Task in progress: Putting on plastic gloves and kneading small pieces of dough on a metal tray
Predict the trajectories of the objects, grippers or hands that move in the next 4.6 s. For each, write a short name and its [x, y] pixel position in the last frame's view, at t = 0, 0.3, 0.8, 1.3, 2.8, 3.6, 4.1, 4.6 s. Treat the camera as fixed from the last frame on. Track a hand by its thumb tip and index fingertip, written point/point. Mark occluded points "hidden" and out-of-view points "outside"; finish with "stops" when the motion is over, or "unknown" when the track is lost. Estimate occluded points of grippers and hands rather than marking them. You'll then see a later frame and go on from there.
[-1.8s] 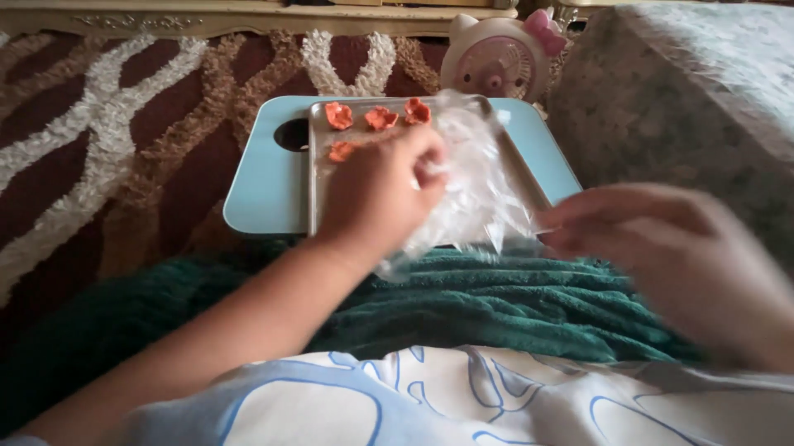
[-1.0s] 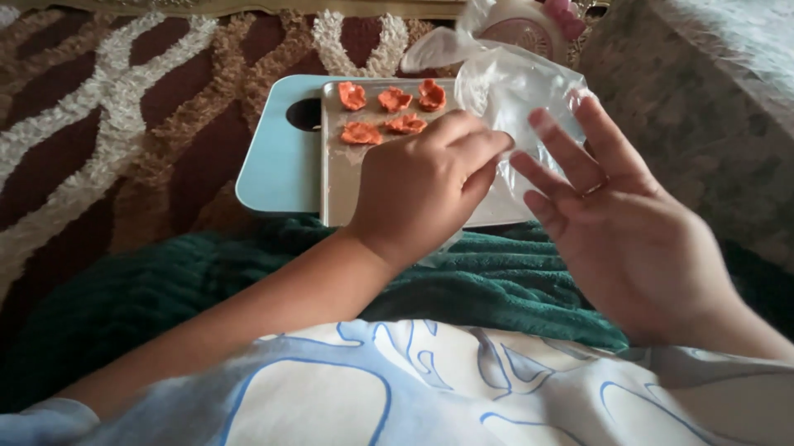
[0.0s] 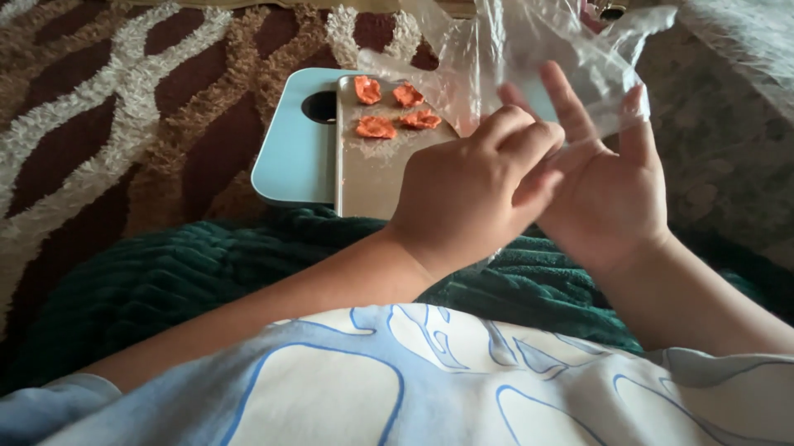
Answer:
left hand: [553, 174]/[554, 137] [546, 185]/[538, 163] [548, 193]/[534, 195] [593, 264]/[591, 259] [454, 74]/[457, 77] [496, 125]/[514, 130] [507, 142]/[524, 162] [502, 173]/[507, 186]
right hand: [638, 90]/[545, 69] [625, 110]/[547, 78] [620, 113]/[555, 86] [674, 112]/[598, 64] [529, 118]/[562, 98] [534, 166]/[544, 177] [549, 172]/[557, 175] [551, 129]/[536, 119]

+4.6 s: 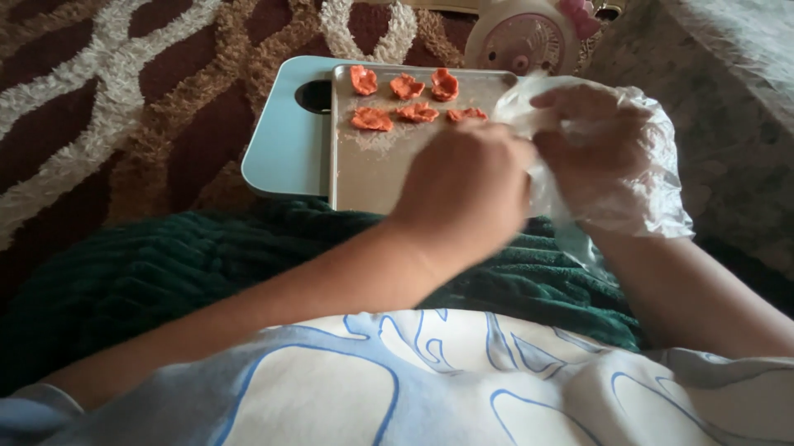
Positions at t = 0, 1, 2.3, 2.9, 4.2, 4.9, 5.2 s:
left hand: [514, 167]/[517, 181] [461, 138]/[454, 95] [332, 26]/outside [325, 35]/outside [341, 38]/[437, 8] [531, 142]/[531, 37] [537, 190]/[543, 78]
right hand: [561, 124]/[546, 114] [487, 124]/[474, 130] [536, 98]/[579, 25] [574, 155]/[570, 145] [597, 125]/[615, 134] [671, 56]/[592, 82] [546, 167]/[539, 165]

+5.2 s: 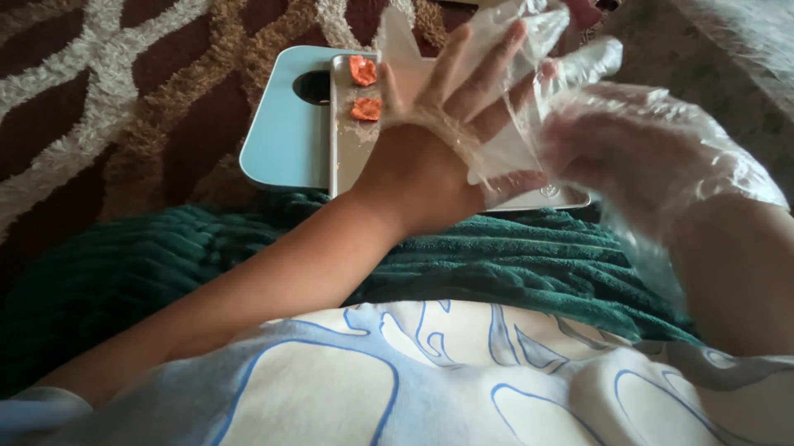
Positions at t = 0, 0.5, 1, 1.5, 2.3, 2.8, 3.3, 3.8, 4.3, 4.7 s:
left hand: [536, 182]/[543, 67] [503, 144]/[498, 46] [501, 148]/[502, 55] [516, 170]/[448, 189] [477, 123]/[496, 85] [353, 17]/outside outside [454, 15]/outside [576, 130]/[674, 89] [467, 152]/[507, 29]
right hand: [546, 158]/[538, 156] [670, 108]/[676, 85] [554, 197]/[535, 182] [516, 151]/[524, 156] [514, 185]/[542, 199] [498, 175]/[514, 196] [505, 153]/[524, 157] [480, 206]/[487, 193] [532, 153]/[567, 107] [569, 150]/[523, 142]

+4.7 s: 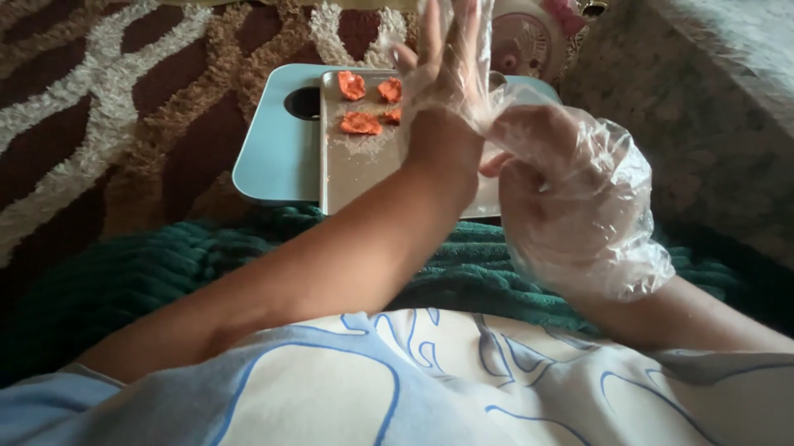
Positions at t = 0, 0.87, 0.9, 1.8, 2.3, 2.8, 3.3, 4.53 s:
orange dough pieces: [372, 105] [372, 105] [372, 105] [372, 105] [372, 105] [372, 105] [372, 105] [396, 107]
left hand: [451, 157]/[482, 37] [444, 126]/[475, 3] [452, 132]/[478, 18] [403, 111]/[463, 129] [471, 224]/[466, 236] [420, 140]/[405, 96] [318, 151]/[317, 162] [330, 169]/[306, 149]
right hand: [537, 150]/[491, 144] [491, 190]/[479, 169] [496, 190]/[479, 170] [458, 198]/[450, 170] [460, 185]/[467, 190] [510, 178]/[499, 164] [565, 194]/[559, 186] [437, 133]/[453, 133]

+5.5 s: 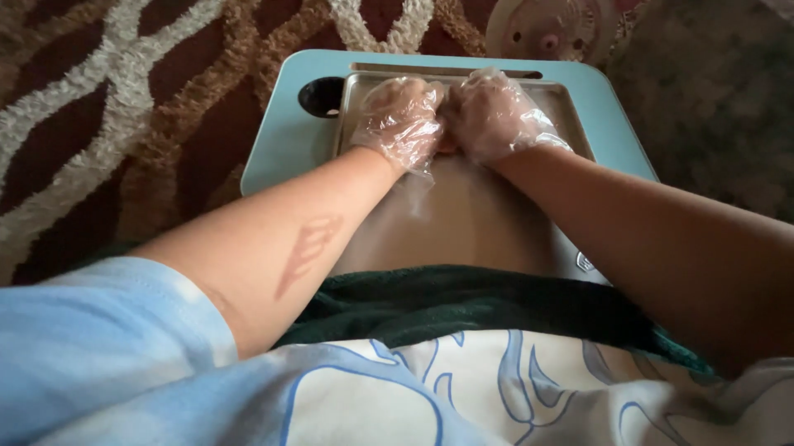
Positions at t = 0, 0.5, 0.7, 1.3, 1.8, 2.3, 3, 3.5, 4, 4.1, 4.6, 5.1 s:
orange dough pieces: [444, 139] [445, 146] [439, 138] hidden hidden [395, 137] [428, 121] [425, 117] [426, 112] [426, 111] [427, 104] [436, 105]
left hand: [432, 118]/[429, 116] [421, 120]/[420, 130] [434, 94]/[423, 118] [413, 123]/[409, 114] [417, 132]/[409, 137] [408, 82]/[400, 109] [446, 106]/[439, 115] [452, 128]/[435, 118] [449, 94]/[438, 111] [454, 86]/[442, 109] [457, 75]/[439, 119] [460, 109]/[447, 122]
right hand: [444, 109]/[462, 121] [472, 131]/[474, 129] [474, 132]/[478, 130] [428, 128]/[442, 131] [433, 122]/[437, 119] [411, 145]/[435, 155] [429, 161]/[451, 150] [428, 152]/[448, 145] [456, 125]/[471, 129] [465, 128]/[478, 130] [458, 158]/[447, 149] [478, 131]/[479, 136]

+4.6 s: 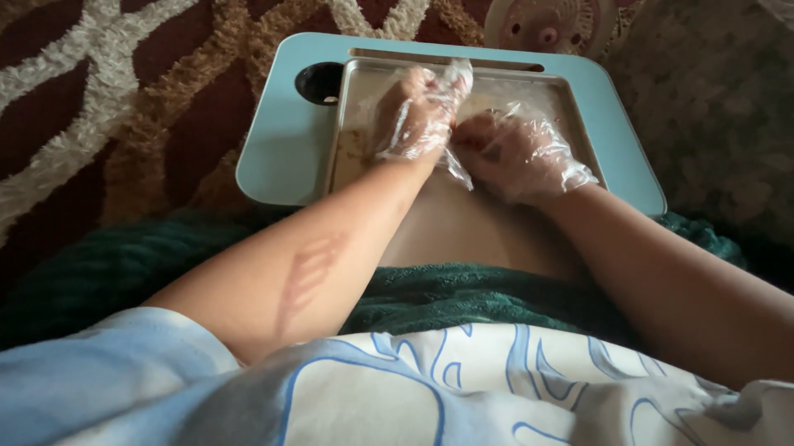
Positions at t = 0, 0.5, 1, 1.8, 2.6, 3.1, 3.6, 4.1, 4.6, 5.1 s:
orange dough pieces: [449, 89] [453, 92] [454, 95] [452, 152] [442, 138] [447, 144] [438, 120] [428, 132] [434, 121] [438, 115]
left hand: [464, 64]/[444, 108] [463, 99]/[450, 112] [481, 94]/[461, 105] [470, 160]/[450, 152] [436, 147]/[432, 144] [449, 141]/[436, 161] [464, 131]/[440, 135] [424, 115]/[434, 109] [435, 129]/[450, 139] [435, 119]/[447, 134]
right hand: [459, 149]/[448, 140] [477, 122]/[478, 128] [485, 114]/[497, 130] [478, 119]/[488, 132] [484, 126]/[493, 136] [482, 126]/[488, 133] [486, 125]/[494, 138] [486, 122]/[496, 144] [481, 122]/[488, 135] [480, 127]/[485, 133]

